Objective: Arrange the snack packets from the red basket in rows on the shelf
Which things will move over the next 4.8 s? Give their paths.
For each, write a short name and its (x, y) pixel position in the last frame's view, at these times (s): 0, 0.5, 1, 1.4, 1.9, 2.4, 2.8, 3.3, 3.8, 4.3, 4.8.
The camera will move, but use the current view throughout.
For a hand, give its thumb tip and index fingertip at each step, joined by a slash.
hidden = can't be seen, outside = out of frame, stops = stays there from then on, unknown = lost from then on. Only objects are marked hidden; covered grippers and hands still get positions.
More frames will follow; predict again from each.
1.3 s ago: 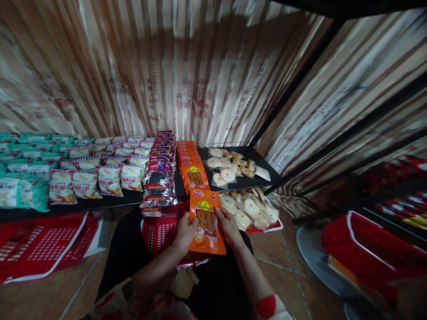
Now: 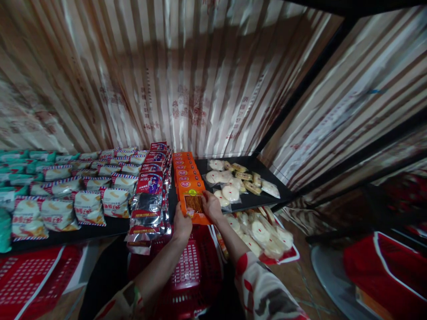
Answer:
left hand: (188, 215)/(183, 201) (187, 217)/(181, 202) (188, 223)/(184, 207) (196, 203)/(194, 191) (195, 197)/(192, 188) (196, 198)/(193, 188) (196, 197)/(193, 187) (201, 200)/(197, 189) stops
right hand: (204, 196)/(202, 192) (201, 197)/(201, 197) (201, 198)/(200, 197) (201, 199)/(201, 198) (201, 199)/(201, 197) (203, 196)/(201, 196) (203, 195)/(201, 193) (196, 183)/(196, 178) (199, 184)/(196, 178) (196, 184)/(194, 178) (195, 171)/(194, 168)

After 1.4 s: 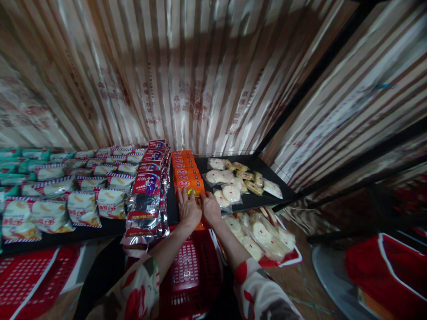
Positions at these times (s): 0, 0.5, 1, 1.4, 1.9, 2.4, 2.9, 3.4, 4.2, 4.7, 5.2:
right hand: (200, 199)/(200, 198) (200, 199)/(200, 197) (202, 196)/(201, 196) (203, 195)/(200, 193) (196, 183)/(195, 177) (198, 183)/(195, 177) (196, 183)/(193, 178) (194, 170)/(194, 167) (188, 172)/(188, 164) (172, 174)/(170, 168) (175, 179)/(173, 171)

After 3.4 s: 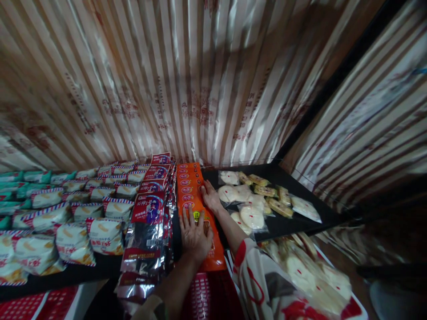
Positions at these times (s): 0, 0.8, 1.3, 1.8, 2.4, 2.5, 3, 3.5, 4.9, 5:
left hand: (210, 226)/(203, 211) (208, 226)/(201, 211) (199, 225)/(198, 215) (208, 227)/(200, 212) (207, 226)/(200, 212) (206, 226)/(200, 212) (206, 226)/(199, 210) (206, 225)/(199, 209) outside/(236, 314) outside
right hand: (202, 187)/(202, 182) (196, 189)/(195, 180) (177, 193)/(175, 185) (181, 198)/(178, 189) (204, 185)/(203, 182) (203, 185)/(203, 182) (210, 184)/(207, 179) (211, 184)/(207, 179) (223, 313)/(213, 304) (217, 319)/(208, 310)

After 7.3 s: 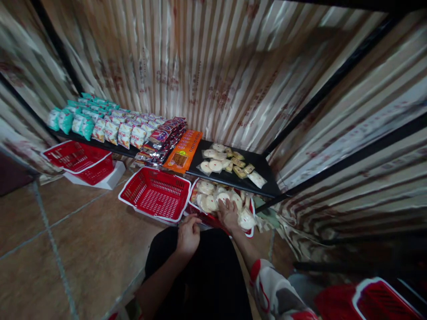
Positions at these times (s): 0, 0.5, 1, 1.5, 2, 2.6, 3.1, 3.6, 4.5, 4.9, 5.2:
round white cake in clear wrapper: (216, 165) (216, 165) (216, 165) (216, 165) (216, 165) (216, 165) (216, 165) (216, 165) (228, 158) (224, 157) hidden
left hand: (194, 226)/(202, 222) (188, 212)/(195, 210) (196, 209)/(203, 207) (195, 208)/(200, 203) (196, 201)/(201, 198) (205, 200)/(205, 191) (206, 194)/(209, 187) (217, 174)/(219, 165) (208, 142)/(209, 145) (204, 142)/(204, 143) (204, 145)/(205, 145)
right hand: (220, 213)/(219, 199) (221, 213)/(220, 200) (223, 212)/(221, 202) (222, 214)/(221, 203) (225, 214)/(222, 202) (225, 214)/(221, 202) (226, 214)/(222, 203) (227, 211)/(222, 207) (230, 159)/(225, 160) (210, 148)/(212, 144) (209, 154)/(212, 150)

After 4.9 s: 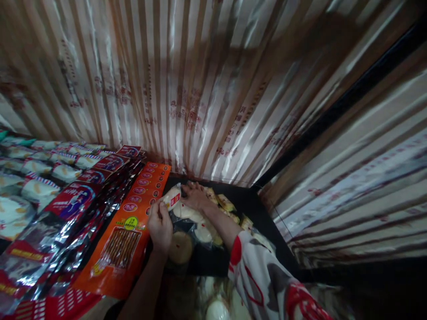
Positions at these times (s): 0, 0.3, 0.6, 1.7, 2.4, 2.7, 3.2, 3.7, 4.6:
round white cake in clear wrapper: (172, 198) (176, 207) (172, 219) (174, 262) (181, 250) (185, 221) (189, 205) (186, 209) (183, 185)
round white cake in clear wrapper: (179, 248) (179, 248) (179, 248) (179, 248) hidden hidden hidden (192, 224) (194, 224)
round white cake in clear wrapper: (191, 214) (192, 229) (188, 241) (199, 256) (210, 275) (204, 258) hidden hidden hidden
round white cake in clear wrapper: (193, 190) (195, 201) (192, 212) (191, 231) (204, 243) hidden hidden hidden hidden
left hand: (163, 204)/(165, 199) (165, 208)/(168, 203) (160, 224)/(164, 219) (161, 264)/(163, 268) (167, 256)/(170, 258) (173, 221)/(177, 226) (176, 201)/(179, 203) (175, 199)/(178, 204) (185, 198)/(183, 187)
right hand: (179, 200)/(182, 187) (178, 211)/(182, 197) (180, 224)/(182, 210) (190, 226)/(193, 219) (198, 246)/(200, 234) (198, 249)/(201, 231) (208, 207)/(206, 201) (205, 219)/(202, 220) (186, 186)/(188, 187)

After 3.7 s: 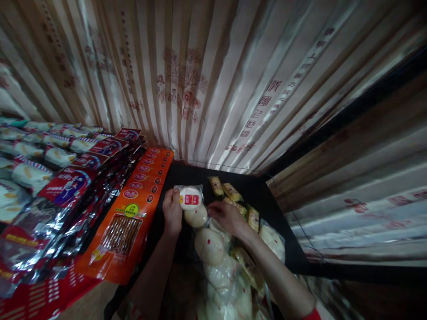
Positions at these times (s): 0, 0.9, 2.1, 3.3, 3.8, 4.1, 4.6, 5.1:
round white cake in clear wrapper: (189, 198) (187, 173) (181, 166) (179, 161) stops
round white cake in clear wrapper: (195, 214) (198, 214) (198, 214) (188, 189) (184, 179) (179, 172) (180, 171) (180, 168)
left hand: (177, 188)/(181, 193) (189, 187)/(187, 176) (181, 191)/(185, 184) (181, 192)/(181, 181) (180, 189)/(181, 177) (182, 192)/(182, 178) (182, 193)/(183, 182) (183, 193)/(183, 183)
right hand: (210, 210)/(207, 210) (190, 174)/(193, 175) (191, 174)/(191, 172) (196, 185)/(193, 186) (187, 182)/(189, 183) (182, 174)/(185, 177) (186, 174)/(187, 175) (185, 171)/(188, 171)

